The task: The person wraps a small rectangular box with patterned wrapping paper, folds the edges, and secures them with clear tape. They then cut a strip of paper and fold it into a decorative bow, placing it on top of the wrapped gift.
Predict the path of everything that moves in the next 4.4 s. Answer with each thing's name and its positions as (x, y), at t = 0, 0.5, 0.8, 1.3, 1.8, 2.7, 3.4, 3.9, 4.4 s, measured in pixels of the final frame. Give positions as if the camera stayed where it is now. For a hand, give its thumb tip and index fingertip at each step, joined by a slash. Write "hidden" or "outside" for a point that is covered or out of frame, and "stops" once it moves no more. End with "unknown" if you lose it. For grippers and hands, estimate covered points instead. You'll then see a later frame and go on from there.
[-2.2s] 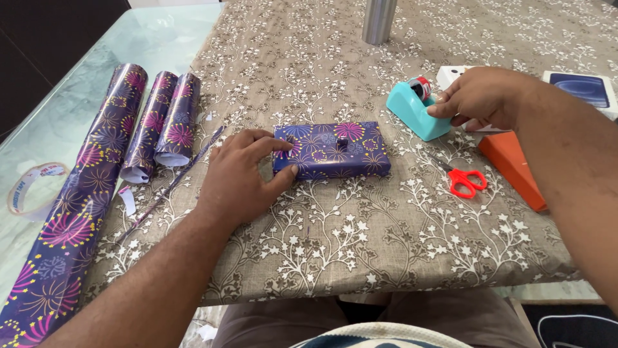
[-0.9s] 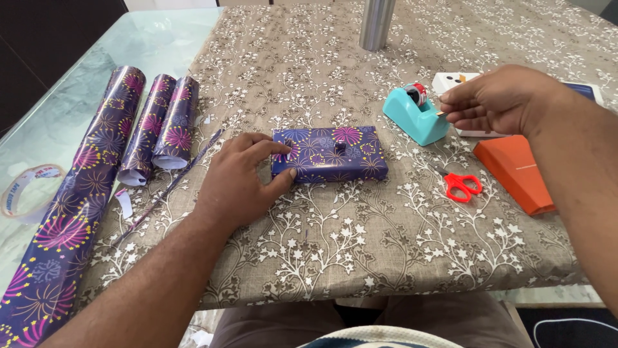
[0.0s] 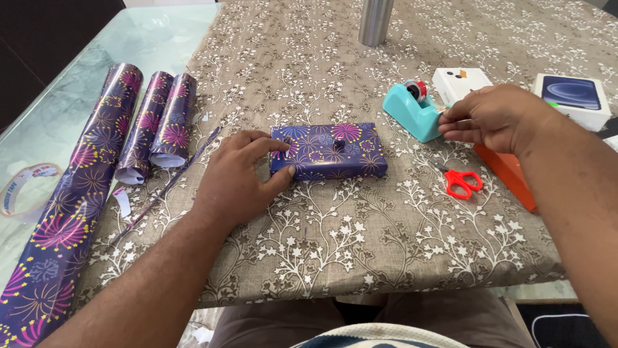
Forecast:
piece of clear tape: (441, 113) (440, 117) (434, 136) (342, 157) (302, 150) (291, 140) (288, 153) stops
small folded strip of wrapping paper: (287, 143) (287, 143) (287, 146) (287, 146) (286, 145) (286, 148) (282, 155) stops
left hand: (291, 172)/(285, 149) (291, 174)/(285, 149) (292, 173)/(286, 149) (278, 153)/(280, 147) (278, 159)/(282, 149) (279, 160)/(283, 152) (282, 167)/(280, 151) stops
right hand: (451, 110)/(447, 115) (445, 122)/(452, 113) (445, 127)/(457, 117) (361, 150)/(360, 138) (318, 146)/(310, 146) (297, 138)/(294, 134) (292, 151)/(292, 125) (293, 155)/(287, 121) (292, 160)/(288, 112)

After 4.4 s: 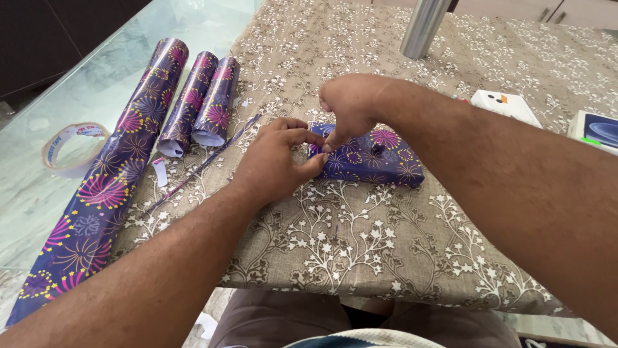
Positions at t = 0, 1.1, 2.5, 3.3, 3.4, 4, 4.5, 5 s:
left hand: (323, 161)/(320, 142) (322, 160)/(318, 146) (325, 160)/(320, 135) (326, 160)/(324, 141) (325, 161)/(324, 139) (324, 157)/(315, 128) (322, 157)/(314, 130) (322, 158)/(313, 133)
right hand: (331, 154)/(332, 106) (336, 149)/(344, 112) (334, 147)/(335, 139) (412, 81)/(416, 73) (446, 73)/(453, 66) (486, 121)/(497, 112) (475, 134)/(479, 129) (473, 127)/(476, 132)

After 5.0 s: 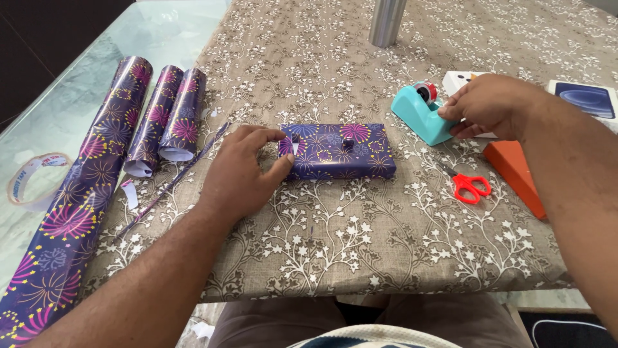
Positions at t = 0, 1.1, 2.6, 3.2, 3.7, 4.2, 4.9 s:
piece of clear tape: hidden (451, 113) (445, 140) (352, 151) (309, 166) (290, 161) (294, 152)
left hand: (290, 160)/(280, 136) (290, 161)/(280, 141) (290, 159)/(280, 135) (298, 147)/(300, 142) (303, 163)/(306, 167) (281, 148)/(282, 164) (287, 152)/(289, 160)
right hand: (441, 111)/(445, 116) (468, 106)/(470, 99) (456, 127)/(462, 122) (366, 147)/(378, 129) (312, 165)/(327, 146) (303, 174)/(304, 176) (297, 151)/(300, 163)

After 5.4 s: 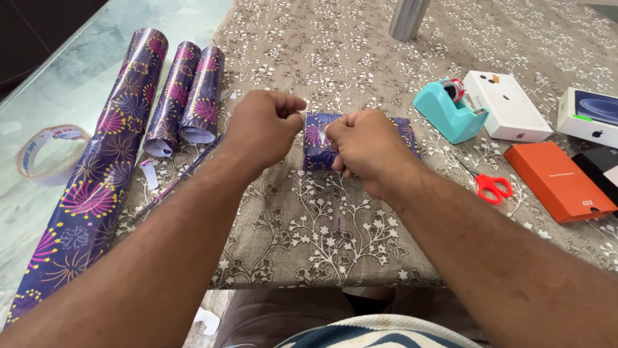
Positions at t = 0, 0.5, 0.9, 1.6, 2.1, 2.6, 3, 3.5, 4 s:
left hand: (303, 119)/(304, 109) (310, 120)/(316, 117) (310, 121)/(315, 120) (312, 122)/(316, 120) (313, 122)/(316, 120) (315, 121)/(315, 120) stops
right hand: (327, 130)/(326, 142) (329, 130)/(330, 142) (328, 129)/(330, 142) (328, 127)/(330, 135) (328, 125)/(331, 136) (328, 125)/(332, 137) (329, 123)/(332, 136) (335, 121)/(330, 132) (335, 120)/(333, 129)

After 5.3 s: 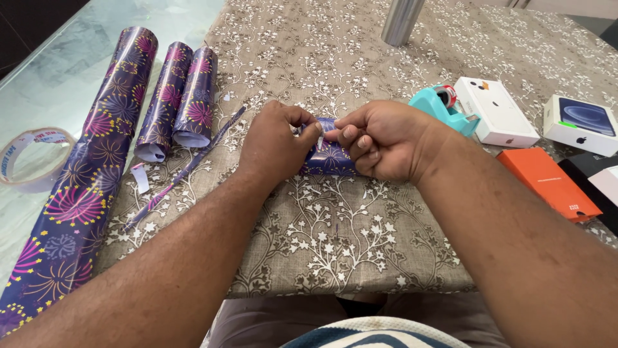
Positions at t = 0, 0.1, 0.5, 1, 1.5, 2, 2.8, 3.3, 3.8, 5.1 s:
left hand: (318, 128)/(312, 127) (318, 129)/(312, 127) (318, 129)/(312, 127) (320, 129)/(313, 126) (319, 129)/(310, 128) (318, 130)/(311, 126) (316, 128)/(312, 125) (315, 138)/(314, 123) (320, 141)/(309, 134) (312, 132)/(318, 126)
right hand: (342, 125)/(334, 134) (344, 124)/(335, 133) (342, 116)/(336, 123) (339, 137)/(332, 124) (331, 140)/(329, 129) (325, 140)/(328, 131) (329, 138)/(331, 128) (331, 139)/(330, 135) (332, 142)/(331, 134) (335, 143)/(333, 136)

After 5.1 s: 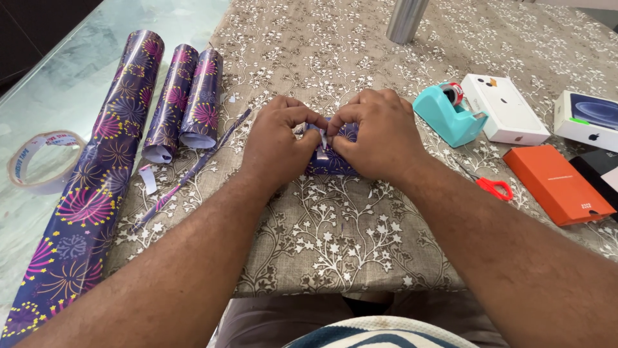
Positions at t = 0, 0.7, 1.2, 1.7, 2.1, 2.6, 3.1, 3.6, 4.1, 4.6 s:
right hand: (338, 142)/(336, 135) (335, 138)/(336, 133) (334, 139)/(336, 129) (331, 135)/(336, 131) (329, 133)/(335, 130) (330, 135)/(335, 131) (331, 143)/(335, 137) stops

